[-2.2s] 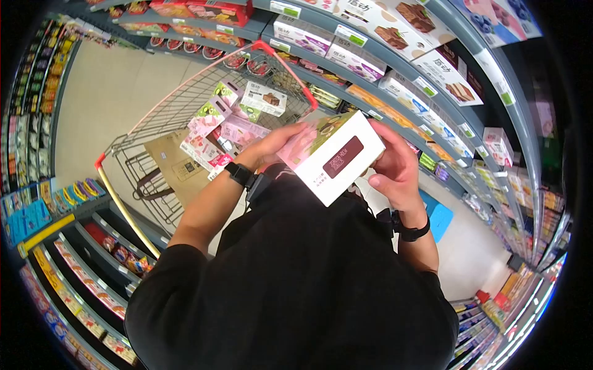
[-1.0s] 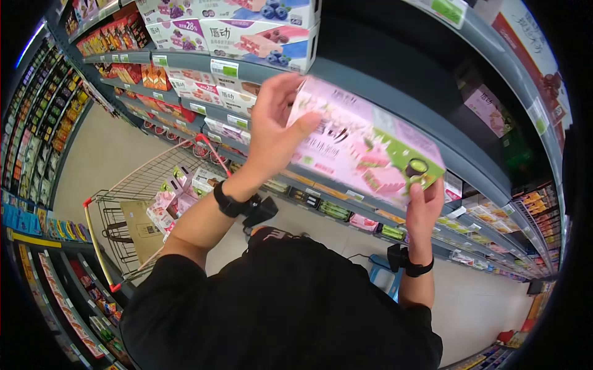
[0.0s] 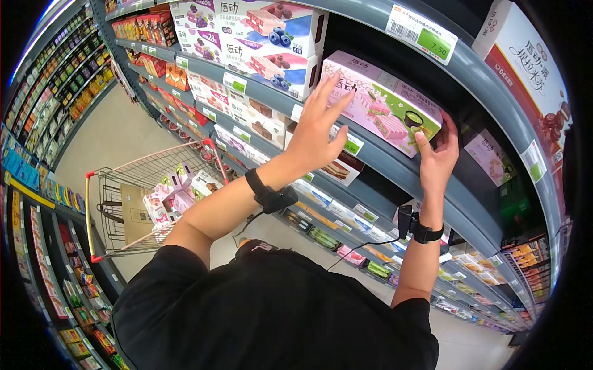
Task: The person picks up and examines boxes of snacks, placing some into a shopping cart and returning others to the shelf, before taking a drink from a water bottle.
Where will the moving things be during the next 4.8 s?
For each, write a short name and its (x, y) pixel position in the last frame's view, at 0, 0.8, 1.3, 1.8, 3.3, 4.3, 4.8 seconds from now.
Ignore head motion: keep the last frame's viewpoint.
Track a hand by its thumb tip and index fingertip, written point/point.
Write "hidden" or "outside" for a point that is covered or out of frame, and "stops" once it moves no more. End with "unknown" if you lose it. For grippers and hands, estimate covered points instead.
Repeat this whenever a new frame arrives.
pink and green matcha cake box: (380, 104) (365, 104) stops
pink and green matcha cake box: (164, 189) (164, 189) (164, 189) (161, 186) (204, 181) (266, 195) (219, 187)
left hand: (342, 126)/(353, 92) (259, 209)/(265, 205) (187, 208)/(191, 204) (160, 214)/(163, 214) (165, 172)/(175, 153) (241, 168)/(254, 174) (217, 168)/(230, 179)
right hand: (419, 131)/(440, 112) (428, 182)/(437, 178) (198, 189)/(198, 182) (169, 188)/(181, 186) (242, 178)/(233, 181) (288, 215)/(307, 192) (205, 176)/(221, 166)

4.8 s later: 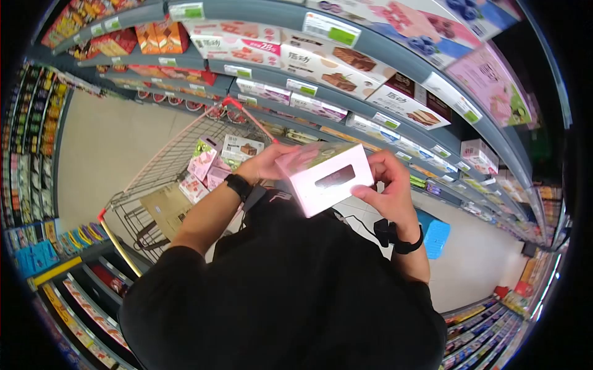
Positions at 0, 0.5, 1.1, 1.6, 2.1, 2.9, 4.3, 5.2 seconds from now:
pink and green matcha cake box: (491, 88) (491, 88) (491, 88) (491, 88) (502, 89) (501, 96) (489, 91) (489, 91)
pink and green matcha cake box: (326, 176) (321, 173) (452, 170) (528, 141) (535, 121) (516, 65) (506, 54) (514, 74)
left hand: (297, 146)/(314, 151) (306, 149)/(315, 160) (402, 140)/(398, 114) (532, 145)/(542, 115) (516, 107)/(521, 91) (505, 103)/(517, 59) (448, 134)/(460, 103) (243, 189)/(241, 183)
right hand: (351, 191)/(364, 168) (347, 192)/(364, 179) (482, 184)/(471, 158) (548, 181)/(547, 159) (550, 157)/(550, 145) (546, 106)/(544, 91) (536, 99)/(532, 86) (435, 127)/(427, 114)

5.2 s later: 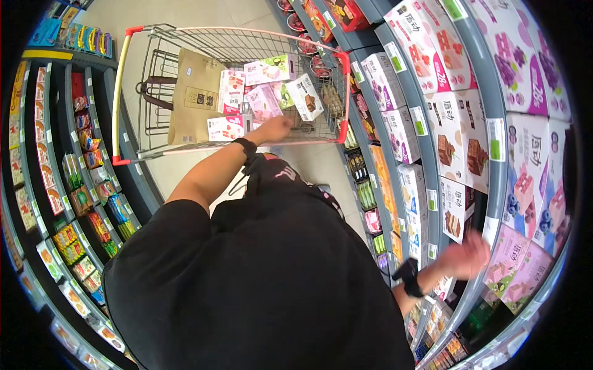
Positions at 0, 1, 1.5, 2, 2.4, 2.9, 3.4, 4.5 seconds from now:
white chocolate cake box: (305, 97) (303, 92) (299, 92) (314, 112) (372, 181) (401, 270) (410, 274) (407, 241)
left hand: (287, 132)/(289, 125) (252, 129)/(253, 126) (260, 105)/(261, 95) (294, 109)/(303, 84) (347, 144)/(364, 143) (407, 241)/(403, 249) (419, 252)/(412, 256) (419, 230)/(422, 218)
right hand: (479, 252)/(482, 240) (294, 88)/(313, 70) (300, 97)/(307, 73) (319, 130)/(335, 95) (394, 227)/(423, 202) (408, 302)/(428, 299) (416, 305)/(433, 302) (411, 270)/(412, 263)

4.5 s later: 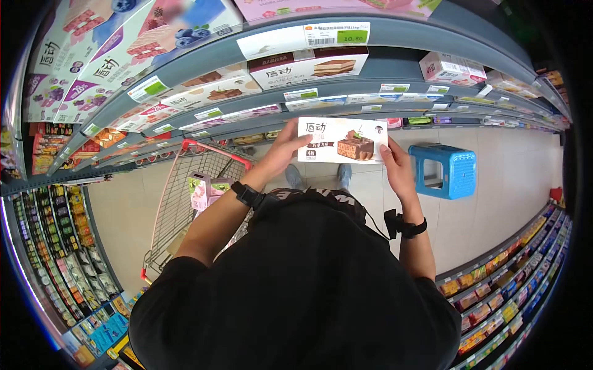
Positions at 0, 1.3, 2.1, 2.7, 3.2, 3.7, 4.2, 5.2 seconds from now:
white chocolate cake box: (342, 141) (398, 66) (393, 58) stops
wire shopping cart with red corners: (190, 208) (190, 208) (190, 208) (190, 208) (190, 208) (190, 208) (190, 208) (203, 221)
left hand: (310, 136)/(309, 120) (392, 79)/(379, 46) (382, 41)/(362, 13) (378, 63)/(354, 31) (384, 69)/(373, 34) (385, 70)/(374, 37) (385, 70)/(372, 37) (238, 223)/(229, 225)
right hand: (382, 147)/(383, 136) (440, 76)/(441, 47) (437, 70)/(436, 46) (436, 68)/(435, 49) (445, 75)/(444, 43) (452, 75)/(450, 49) (452, 77)/(449, 50) (399, 156)/(396, 151)

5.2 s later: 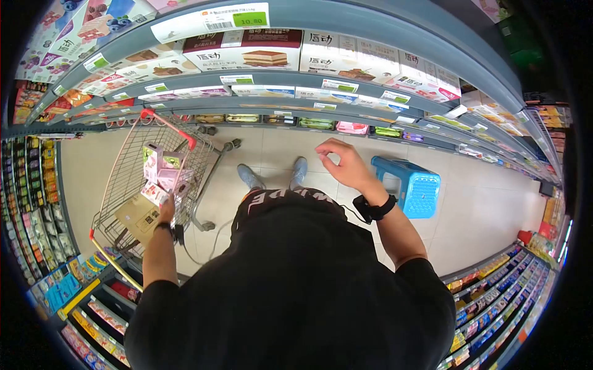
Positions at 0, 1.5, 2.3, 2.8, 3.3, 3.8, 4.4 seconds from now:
pink and green matcha cake box: (152, 162) (152, 162) (162, 176) (146, 189) (172, 167) (334, 212) (287, 209)
wire shopping cart with red corners: (146, 190) (163, 211) (171, 205) stops
left hand: (176, 197)/(169, 198) (200, 214)/(204, 210) (183, 210)/(185, 205) (172, 205)/(168, 202) (175, 196)/(163, 165) (318, 248)/(318, 184) (269, 212)/(264, 185)
right hand: (323, 157)/(320, 152) (194, 182)/(188, 175) (171, 163)/(179, 149) (160, 171)/(158, 162) (242, 151)/(242, 134) (367, 170)/(354, 154) (327, 169)/(317, 158)

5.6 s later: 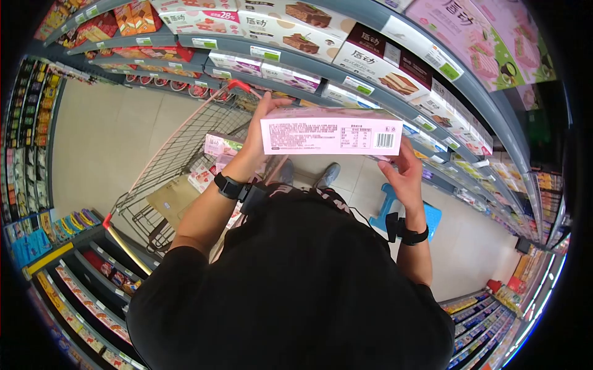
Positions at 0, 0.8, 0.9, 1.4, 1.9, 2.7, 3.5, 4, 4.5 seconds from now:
pink and green matcha cake box: (331, 132) (354, 123) (357, 124) (344, 115) (326, 127) (328, 142) (319, 133) (357, 108) (422, 129)
left hand: (267, 93)/(292, 102) (288, 86)/(310, 95) (289, 87)/(315, 96) (273, 87)/(299, 87) (282, 100)/(300, 99) (298, 114)/(314, 121) (273, 107)/(304, 109) (283, 107)/(298, 97) (376, 122)/(376, 91)
right hand: (380, 164)/(388, 134) (410, 148)/(422, 125) (412, 144)/(423, 121) (388, 156)/(413, 119) (355, 161)/(369, 109) (340, 157)/(356, 108) (343, 171)/(355, 122) (417, 144)/(425, 120) (445, 169)/(451, 152)

